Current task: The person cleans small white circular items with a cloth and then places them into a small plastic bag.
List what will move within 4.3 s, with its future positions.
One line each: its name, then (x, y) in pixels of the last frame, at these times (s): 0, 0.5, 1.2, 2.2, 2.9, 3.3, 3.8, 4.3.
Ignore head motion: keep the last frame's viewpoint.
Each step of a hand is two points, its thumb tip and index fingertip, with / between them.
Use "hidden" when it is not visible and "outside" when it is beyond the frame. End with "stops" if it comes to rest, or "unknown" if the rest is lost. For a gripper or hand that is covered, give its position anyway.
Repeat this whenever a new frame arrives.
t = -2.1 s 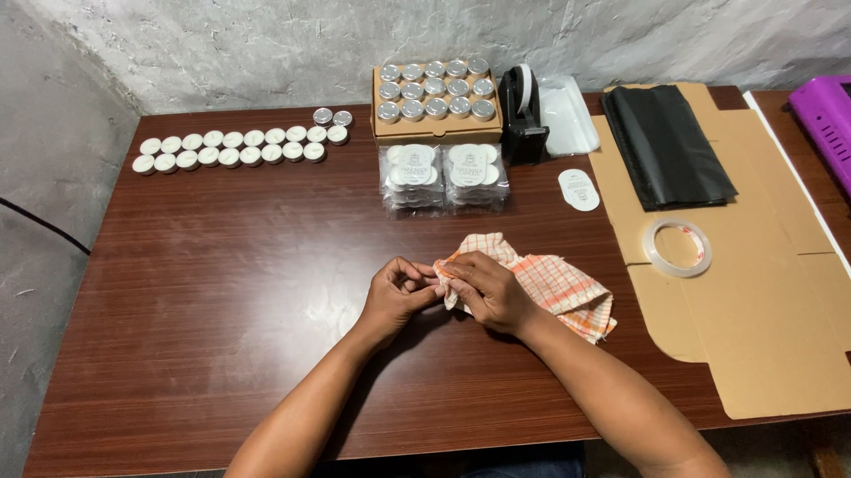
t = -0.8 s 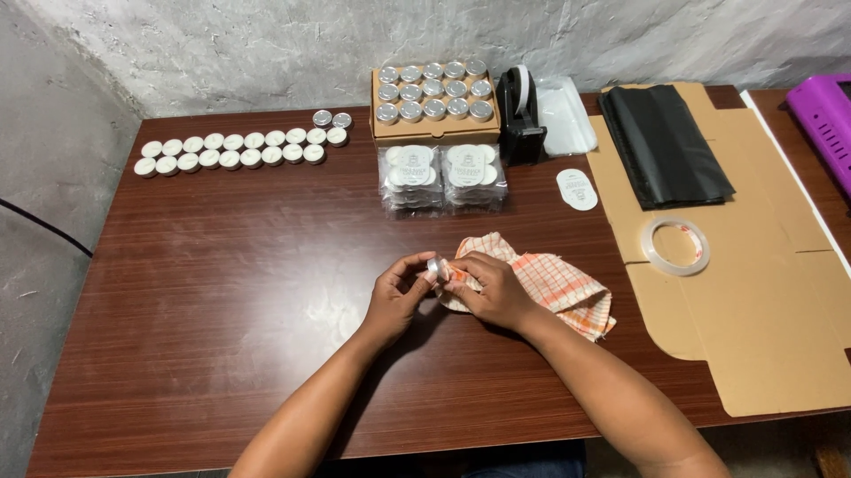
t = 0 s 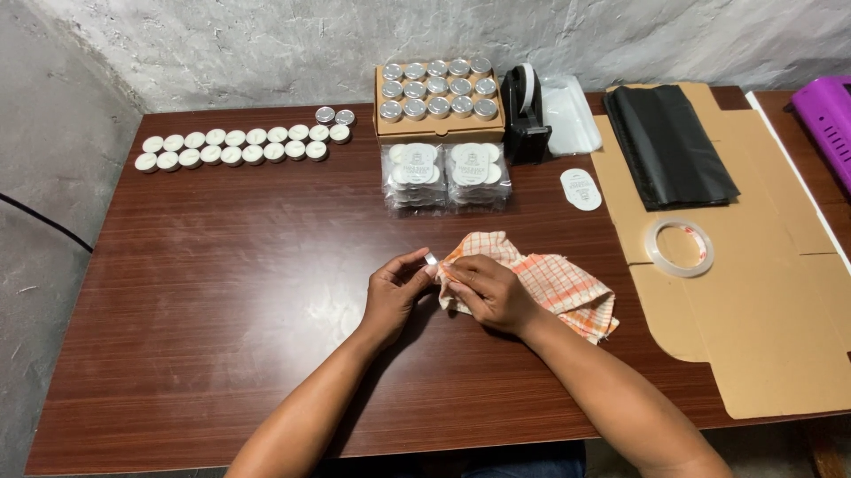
white tealight candle in metal cup: (431, 263) (439, 272) (443, 279) (447, 280) (444, 272) (437, 264) (441, 267) (446, 277)
left hand: (435, 269)/(427, 249) (442, 276)/(438, 251) (449, 284)/(446, 262) (446, 297)/(436, 254) (447, 287)/(444, 254) (446, 276)/(439, 247) (446, 278)/(437, 254) (452, 291)/(443, 259)

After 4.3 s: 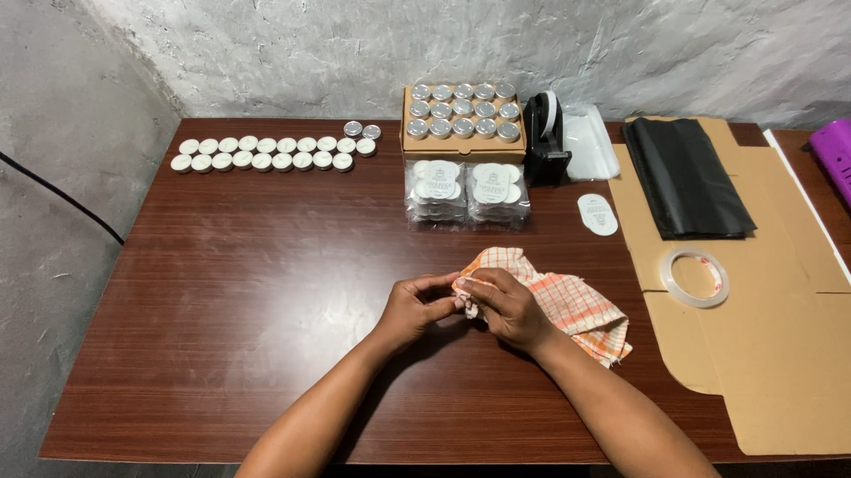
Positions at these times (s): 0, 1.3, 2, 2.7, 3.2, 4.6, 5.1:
white tealight candle in metal cup: (460, 292) (452, 276) (460, 290) (462, 296) (460, 292) (461, 287) (459, 284)
left hand: (466, 306)/(458, 274) (458, 290)/(451, 262) (463, 301)/(457, 272) (461, 312)/(447, 259) (462, 310)/(459, 275) (468, 305)/(459, 276) (464, 301)/(455, 269)

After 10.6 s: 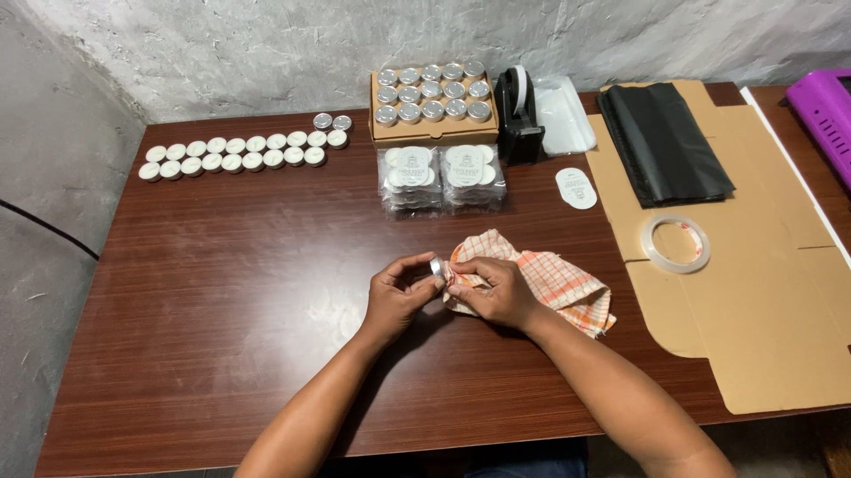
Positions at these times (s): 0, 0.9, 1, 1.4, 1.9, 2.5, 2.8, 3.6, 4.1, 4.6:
orange and white checkered cloth: (543, 278) (585, 273) stops
white tealight candle in metal cup: (437, 268) (453, 237) (457, 233) stops
white tealight candle in metal cup: (314, 155) (314, 155) (314, 155) (314, 155) (314, 155) (314, 155) (314, 155) (320, 160) (338, 192) (385, 237)
left hand: (441, 284)/(429, 254) (460, 250)/(450, 218) (462, 246)/(453, 214) (467, 246)/(459, 213) (449, 258)/(435, 227) (345, 213)/(332, 196) (325, 177)/(300, 159) (327, 165)/(310, 158) (350, 200)/(328, 185) (392, 249)/(379, 228)
right hand: (450, 289)/(450, 268) (499, 263)/(499, 261) (502, 259)/(505, 256) (500, 260)/(502, 255) (501, 257)/(502, 253) (502, 257)/(502, 254) (501, 259)/(501, 255) (501, 259)/(499, 253) (497, 263)/(495, 255) (494, 270)/(490, 260)

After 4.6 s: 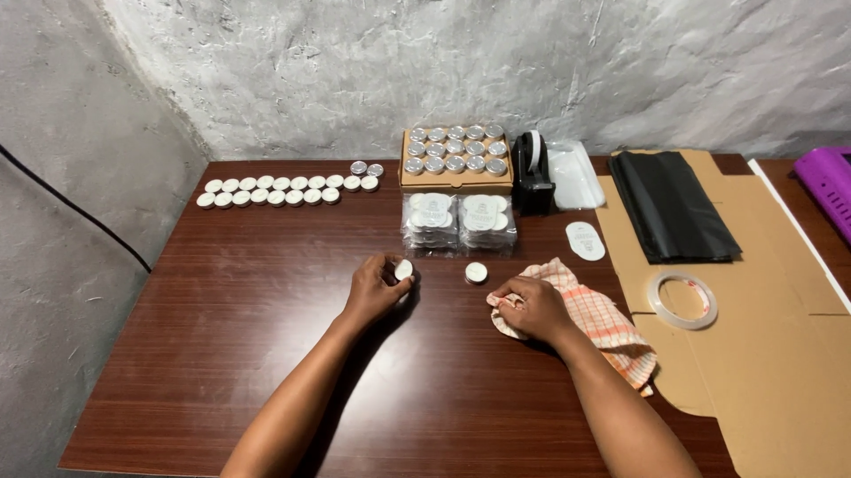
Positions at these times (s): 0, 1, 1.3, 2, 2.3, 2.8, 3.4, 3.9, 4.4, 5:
orange and white checkered cloth: (585, 315) (563, 314) (559, 313) (550, 318) stops
white tealight candle in metal cup: (403, 270) (453, 311) (451, 314) (450, 317) (453, 319) (454, 318) (449, 310) (444, 302) (446, 303) (452, 319)
left hand: (408, 281)/(398, 262) (451, 329)/(448, 303) (450, 326)/(447, 299) (451, 330)/(450, 302) (453, 336)/(447, 301) (452, 331)/(454, 301) (453, 327)/(448, 296) (447, 319)/(437, 296) (449, 320)/(441, 300) (451, 333)/(448, 305)
right hand: (502, 308)/(498, 298) (470, 317)/(463, 307) (460, 321)/(451, 309) (457, 310)/(448, 302) (463, 305)/(451, 299) (464, 305)/(449, 304) (465, 321)/(456, 308) (454, 326)/(455, 317) (456, 318)/(457, 308) (460, 310)/(449, 303)

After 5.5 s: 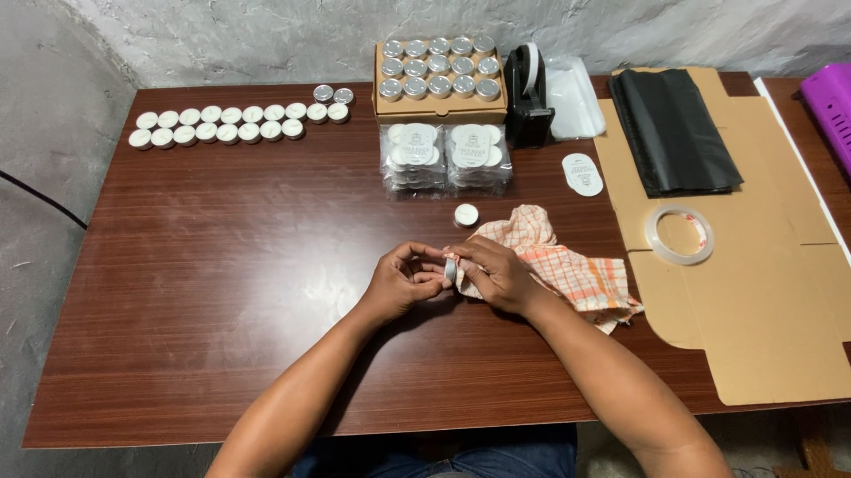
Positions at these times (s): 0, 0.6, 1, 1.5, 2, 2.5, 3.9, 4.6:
white tealight candle in metal cup: (451, 271) (443, 262) (440, 249) (439, 251) (447, 258) (449, 269) (441, 255) (446, 256)
left hand: (447, 285)/(439, 253) (447, 275)/(446, 244) (441, 261)/(435, 238) (443, 262)/(436, 241) (445, 267)/(441, 242) (450, 279)/(449, 250) (445, 268)/(437, 241) (447, 268)/(441, 241)

